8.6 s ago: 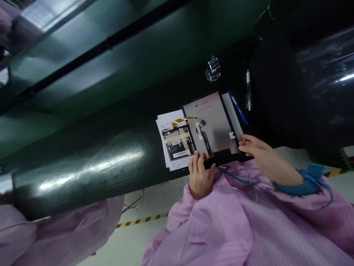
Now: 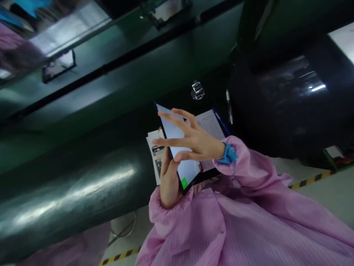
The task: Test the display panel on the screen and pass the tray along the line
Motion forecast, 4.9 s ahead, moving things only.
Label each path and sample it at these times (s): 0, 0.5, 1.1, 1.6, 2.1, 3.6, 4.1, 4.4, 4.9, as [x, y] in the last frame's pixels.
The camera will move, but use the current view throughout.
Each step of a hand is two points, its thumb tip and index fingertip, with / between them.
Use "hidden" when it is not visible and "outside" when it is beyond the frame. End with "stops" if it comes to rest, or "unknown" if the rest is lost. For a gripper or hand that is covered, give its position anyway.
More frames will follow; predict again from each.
display panel with flex cable: [180, 146] [185, 144] [185, 142] [193, 139] [202, 135] [200, 139] stops
left hand: [177, 150]/[170, 139] [173, 166]/[170, 157] [180, 169]/[180, 159] [187, 172]/[184, 161] [187, 171]/[182, 161] [182, 137]/[182, 140] [182, 136]/[181, 143] [181, 135]/[181, 141] [140, 141]/[127, 131]
right hand: [168, 158]/[154, 142] [179, 154]/[166, 143] [183, 149]/[169, 141] [188, 144]/[180, 135] [215, 133]/[209, 122] [186, 136]/[185, 137] [185, 137]/[187, 138] [184, 134]/[188, 136] [239, 152]/[232, 146]

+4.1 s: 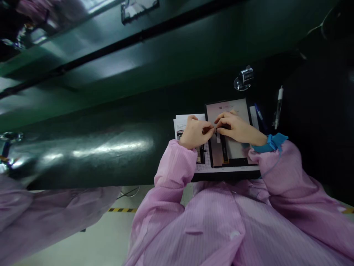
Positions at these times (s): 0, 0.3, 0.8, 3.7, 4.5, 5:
left hand: [214, 129]/[210, 135] [213, 127]/[211, 133] [183, 125]/[171, 110] unknown
right hand: [216, 130]/[217, 132] [219, 127]/[221, 131] [294, 168]/[289, 158] unknown

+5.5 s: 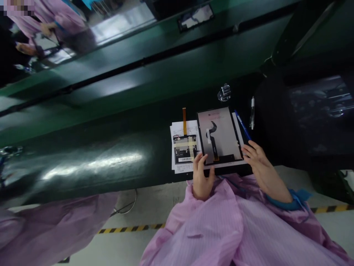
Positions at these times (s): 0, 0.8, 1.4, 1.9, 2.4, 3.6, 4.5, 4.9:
display panel with flex cable: [220, 136] [217, 136] [216, 139] [212, 141] [208, 139] [216, 140] [218, 136] [217, 136]
left hand: [211, 166]/[207, 155] [211, 153]/[202, 143] [210, 154]/[199, 143] [209, 155]/[200, 146] [203, 155]/[198, 145] [209, 160]/[200, 150] [212, 152]/[206, 148] [212, 151]/[204, 147]
right hand: [244, 155]/[248, 141] [246, 159]/[244, 143] outside outside outside [256, 188]/[253, 190] [238, 160]/[237, 143] [239, 159]/[238, 143]

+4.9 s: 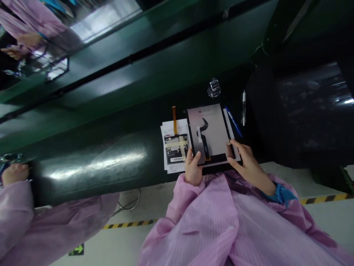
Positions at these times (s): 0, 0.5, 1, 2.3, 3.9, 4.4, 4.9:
black foam tray: [315, 103] [315, 103] [319, 105] [337, 108] hidden [351, 109] [339, 117]
right hand: [229, 157]/[229, 141] [283, 161]/[300, 143] [273, 151]/[291, 135] outside unknown

